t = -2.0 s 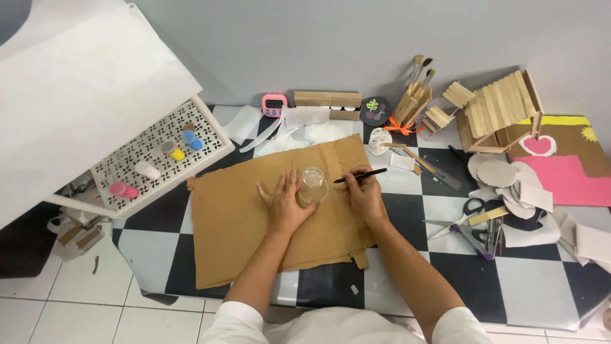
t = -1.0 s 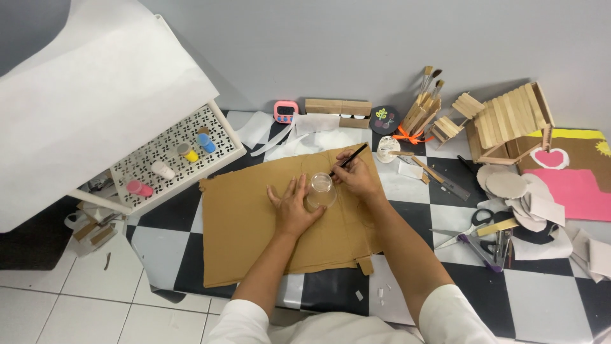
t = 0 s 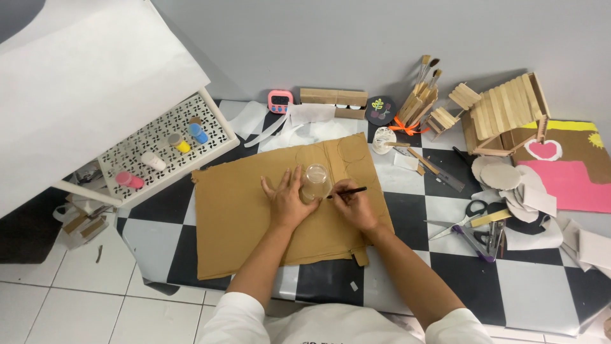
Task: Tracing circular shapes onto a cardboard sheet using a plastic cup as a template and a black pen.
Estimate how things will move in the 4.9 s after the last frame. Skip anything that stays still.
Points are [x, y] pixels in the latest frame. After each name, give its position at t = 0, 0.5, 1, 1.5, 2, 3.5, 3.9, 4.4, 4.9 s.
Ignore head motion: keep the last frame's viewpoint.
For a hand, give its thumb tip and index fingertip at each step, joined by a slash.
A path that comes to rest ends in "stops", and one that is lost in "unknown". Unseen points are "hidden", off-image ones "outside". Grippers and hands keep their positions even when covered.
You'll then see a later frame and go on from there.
black pen: [347, 192] [340, 189] [337, 189] [337, 202] [330, 201] [321, 206] [324, 204] [335, 140] [307, 148]
left hand: [319, 199]/[299, 166] [320, 198]/[301, 169] [305, 184]/[321, 179] [307, 181]/[318, 183] [307, 181]/[317, 181] [307, 181]/[317, 182] [306, 180]/[318, 181] [304, 181]/[318, 183] [301, 179]/[316, 184]
right hand: [335, 195]/[334, 189] [342, 178]/[324, 176] [340, 175]/[322, 174] [325, 203]/[326, 197] [319, 202]/[320, 199] [306, 206]/[306, 202] [314, 204]/[312, 201] [325, 149]/[331, 131] [302, 165]/[298, 150]

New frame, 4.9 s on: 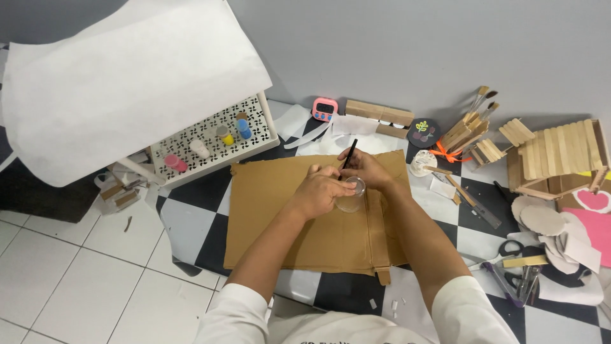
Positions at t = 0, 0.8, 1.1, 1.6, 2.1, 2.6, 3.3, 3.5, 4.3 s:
black pen: [348, 158] [355, 157] [365, 158] [374, 161] [351, 156] [345, 158] [394, 216] [355, 234] [320, 218]
right hand: [341, 174]/[338, 158] [348, 170]/[347, 156] [354, 172]/[355, 157] [363, 172]/[366, 158] [344, 170]/[342, 157] [338, 175]/[335, 162] [381, 214]/[384, 213] [348, 229]/[345, 225] [326, 213]/[328, 213]

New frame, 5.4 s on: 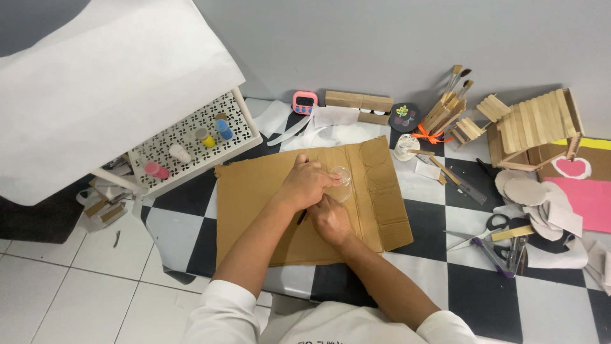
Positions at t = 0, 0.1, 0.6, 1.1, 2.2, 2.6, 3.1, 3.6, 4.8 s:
clear plastic cup: [339, 183] [339, 183] [337, 184] [338, 184] [339, 184] [340, 184] [323, 210] [345, 207] [340, 207]
black pen: [304, 214] [304, 214] [310, 222] [328, 221] [356, 219] [368, 217] [367, 205] [375, 207] [373, 210]
left hand: [326, 182]/[341, 186] [326, 182]/[341, 186] [326, 182]/[340, 185] [327, 181]/[340, 187] [331, 182]/[340, 186] [345, 188]/[332, 161] [336, 225]/[315, 190] [348, 227]/[333, 201] [340, 227]/[328, 203]
right hand: [314, 206]/[314, 209] [315, 206]/[315, 210] [315, 213]/[315, 213] [326, 220]/[321, 215] [351, 216]/[348, 212] [354, 234]/[354, 220] [354, 218]/[354, 207] [365, 209]/[360, 210] [364, 213]/[356, 213]

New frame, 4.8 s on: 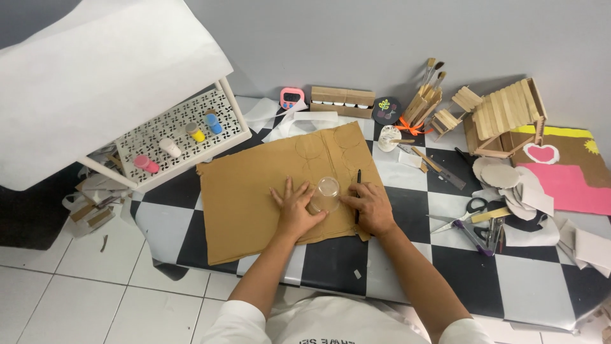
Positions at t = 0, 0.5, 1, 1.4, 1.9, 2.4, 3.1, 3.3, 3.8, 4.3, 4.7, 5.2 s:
black pen: [358, 196] [358, 195] [357, 195] [357, 198] [357, 197] [356, 197] [356, 197] [362, 191] [363, 181] [353, 174] stops
left hand: [327, 212]/[314, 190] [327, 211]/[313, 190] [326, 213]/[315, 191] [328, 212]/[315, 192] [329, 216]/[309, 175] [329, 203]/[333, 183] [331, 203]/[329, 180] [330, 203]/[327, 178] [329, 210]/[318, 172] [330, 214]/[310, 171] stops
right hand: [350, 199]/[342, 200] [348, 200]/[342, 198] [348, 202]/[345, 202] [347, 202]/[346, 204] [348, 203]/[344, 203] [349, 202]/[342, 203] [349, 203]/[341, 202] [358, 195]/[346, 188] [351, 183]/[353, 172] [345, 179]/[347, 171] stops

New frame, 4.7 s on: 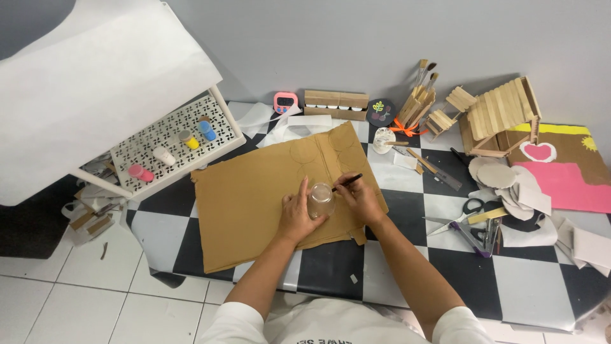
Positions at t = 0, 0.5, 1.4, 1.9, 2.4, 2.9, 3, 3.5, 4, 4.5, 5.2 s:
clear plastic cup: [321, 199] [321, 199] [321, 199] [322, 199] [322, 200] [322, 199] [322, 200] [321, 200] [321, 200] [320, 196] [282, 172]
black pen: [347, 182] [348, 177] [325, 162] [353, 200] [353, 209] [356, 211] [355, 213] [353, 210] [337, 200] [346, 185] [373, 171]
left hand: [328, 218]/[305, 176] [328, 218]/[306, 176] [329, 217]/[308, 177] [328, 218]/[313, 179] [326, 219]/[314, 179] [325, 218]/[312, 178] [323, 219]/[312, 179] [322, 218]/[311, 179] [324, 217]/[311, 180] [324, 213]/[307, 176] [303, 186]/[263, 168]
right hand: [337, 187]/[338, 181] [339, 182]/[340, 176] [318, 172]/[317, 162] [346, 201]/[346, 197] [344, 208]/[347, 207] [348, 210]/[351, 209] [344, 212]/[347, 211] [344, 210]/[345, 208] [339, 187]/[327, 190] [341, 178]/[333, 179] [375, 169]/[378, 170]

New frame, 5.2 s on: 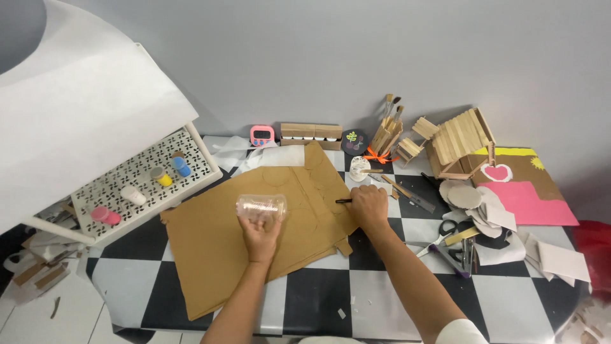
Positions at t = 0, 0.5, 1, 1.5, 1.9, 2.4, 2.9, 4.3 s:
clear plastic cup: [261, 207] [301, 218] stops
black pen: [351, 201] [341, 207] [333, 216] [330, 221] [330, 221] [329, 222] [339, 231] [340, 194]
left hand: [283, 220]/[241, 204] [306, 237]/[285, 200] [306, 235]/[286, 199] [306, 237]/[285, 199] [305, 236]/[294, 205] [298, 210]/[296, 211] [301, 216]/[295, 195] [301, 214]/[293, 195]
right hand: [353, 199]/[357, 200] [329, 198]/[326, 192] [328, 214]/[320, 215] [323, 217]/[319, 223] [323, 224]/[318, 223] [326, 225]/[319, 223] [321, 236]/[320, 231] [326, 199]/[328, 195]

